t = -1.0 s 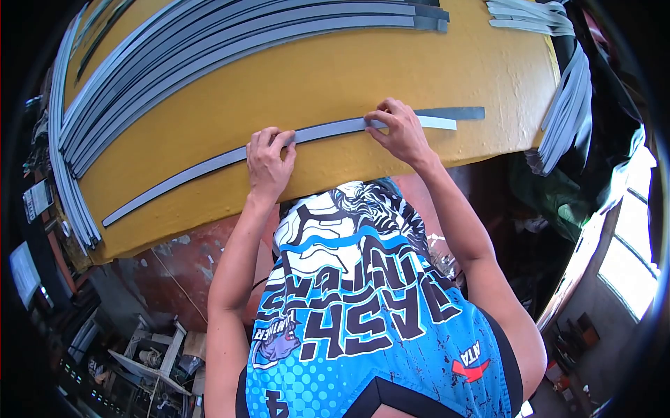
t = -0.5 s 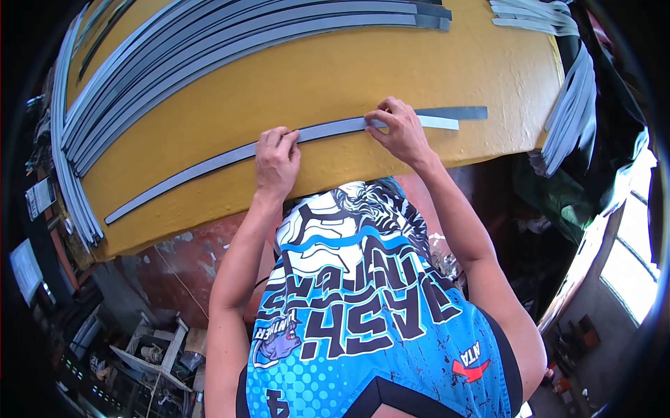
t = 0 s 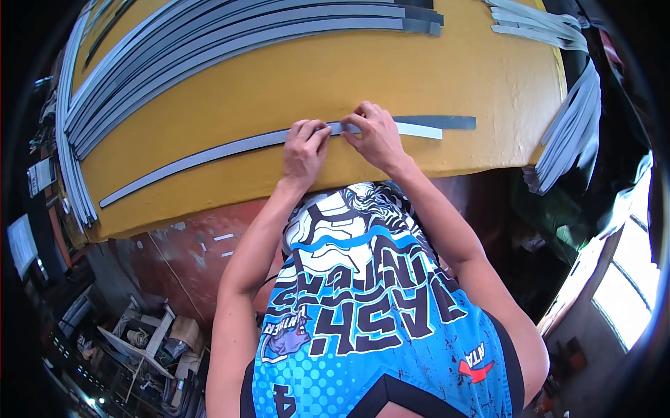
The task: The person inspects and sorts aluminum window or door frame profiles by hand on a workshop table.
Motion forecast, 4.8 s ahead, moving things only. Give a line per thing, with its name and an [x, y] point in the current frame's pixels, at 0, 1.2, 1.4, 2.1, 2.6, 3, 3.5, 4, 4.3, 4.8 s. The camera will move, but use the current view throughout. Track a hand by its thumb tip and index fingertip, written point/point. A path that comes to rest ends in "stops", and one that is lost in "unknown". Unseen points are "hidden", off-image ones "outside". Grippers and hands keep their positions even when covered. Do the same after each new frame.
long light gray strip: [274, 138] [292, 136] [292, 136] [294, 135] [307, 132] [311, 132] [318, 130] [329, 128] stops
left hand: [326, 137]/[328, 130] [335, 134]/[332, 124] [336, 135]/[332, 126] [374, 132]/[376, 125] [387, 127]/[384, 122] [395, 127]/[394, 119] [396, 128]/[394, 120] [414, 128]/[413, 116] [431, 127]/[431, 115] [431, 125]/[430, 117]
right hand: [346, 134]/[346, 122] [398, 130]/[397, 121] [399, 129]/[397, 120] [397, 129]/[395, 119] [430, 130]/[429, 116] [429, 128]/[430, 118] [430, 127]/[434, 110] [445, 130]/[449, 118] stops

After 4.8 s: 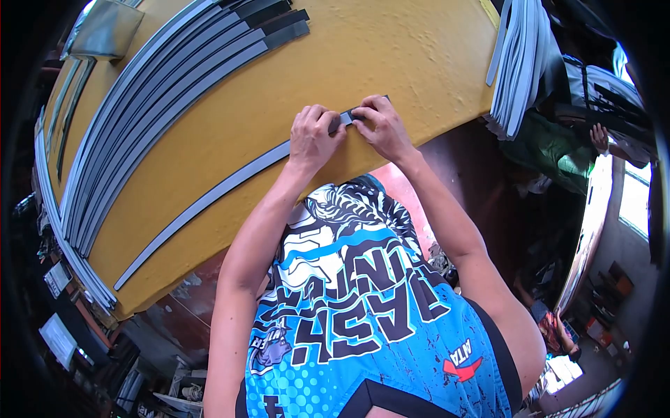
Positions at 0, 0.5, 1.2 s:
left hand: [340, 125]/[335, 117] [337, 132]/[333, 118] [346, 152]/[338, 126]

